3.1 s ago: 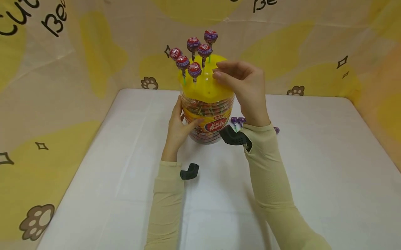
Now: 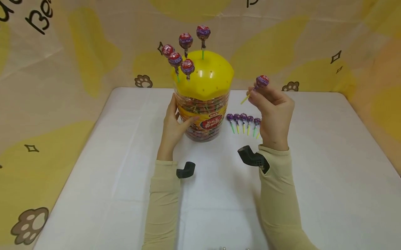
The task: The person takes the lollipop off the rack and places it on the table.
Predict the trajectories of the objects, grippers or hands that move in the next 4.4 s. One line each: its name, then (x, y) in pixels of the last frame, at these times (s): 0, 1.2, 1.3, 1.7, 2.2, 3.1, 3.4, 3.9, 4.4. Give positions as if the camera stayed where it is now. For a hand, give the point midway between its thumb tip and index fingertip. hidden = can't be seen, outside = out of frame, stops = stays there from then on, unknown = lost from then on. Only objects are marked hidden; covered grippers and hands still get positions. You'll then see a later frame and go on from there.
purple wrapped lollipop with yellow stick: (262, 83) (281, 112) (283, 114) (285, 124) (282, 130) (278, 132) stops
right hand: (251, 86) (274, 116) (276, 118) (279, 128) (276, 135) (273, 135) (271, 136) (272, 135) (260, 105)

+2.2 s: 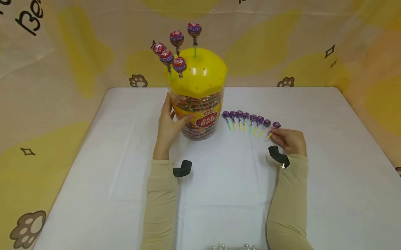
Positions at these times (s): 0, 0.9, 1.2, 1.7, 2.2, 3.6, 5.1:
purple wrapped lollipop with green stick: (194, 32) (194, 32) (194, 32) (194, 32) (194, 32) (195, 34) (212, 31)
right hand: (272, 131) (269, 132) (267, 132) (268, 131) (255, 102) (193, 44) (205, 45)

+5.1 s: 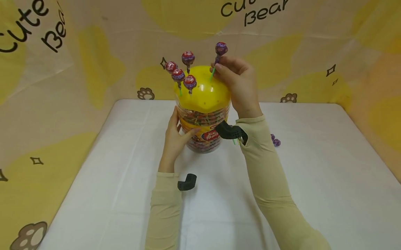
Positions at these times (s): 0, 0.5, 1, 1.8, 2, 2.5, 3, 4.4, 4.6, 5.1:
purple wrapped lollipop with green stick: (221, 51) (241, 74) (257, 107) (286, 131) (288, 137) (286, 144) (284, 147) hidden hidden (285, 150)
right hand: (214, 63) (234, 86) (251, 116) (278, 139) (281, 144) (281, 150) (279, 151) (259, 127) (244, 116) (212, 94)

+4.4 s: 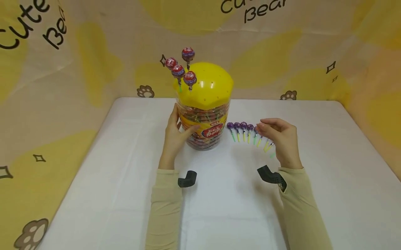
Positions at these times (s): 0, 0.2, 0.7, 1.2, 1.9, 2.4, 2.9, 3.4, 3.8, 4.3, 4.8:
purple wrapped lollipop with yellow stick: (190, 81) (190, 81) (190, 81) (190, 81) (190, 78) (205, 71) (219, 80) (235, 102) (244, 116) (241, 136) (237, 144)
right hand: (258, 123) (243, 112) (211, 91) (193, 86) (188, 85) (199, 80) (213, 90) (232, 110) (241, 124) (240, 143) (238, 150)

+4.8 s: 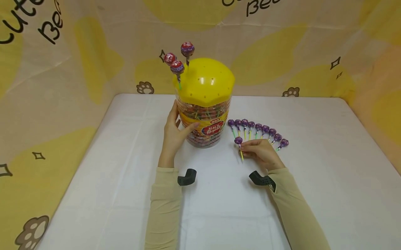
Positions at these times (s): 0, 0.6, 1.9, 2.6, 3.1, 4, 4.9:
right hand: (239, 147) (237, 148) (241, 137) (229, 96) (210, 69) (189, 52) (188, 43)

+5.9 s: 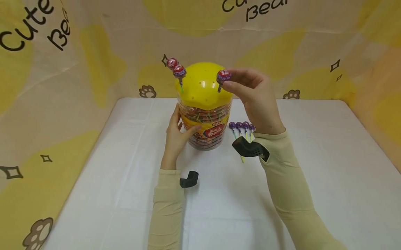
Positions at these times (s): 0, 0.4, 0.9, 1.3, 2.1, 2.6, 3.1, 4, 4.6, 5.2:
purple wrapped lollipop with yellow stick: (224, 78) (236, 95) (248, 117) (251, 130) (247, 142) stops
right hand: (222, 77) (235, 93) (246, 115) (251, 130) (247, 141) (245, 142) (246, 141) (245, 142) (249, 140) (244, 126)

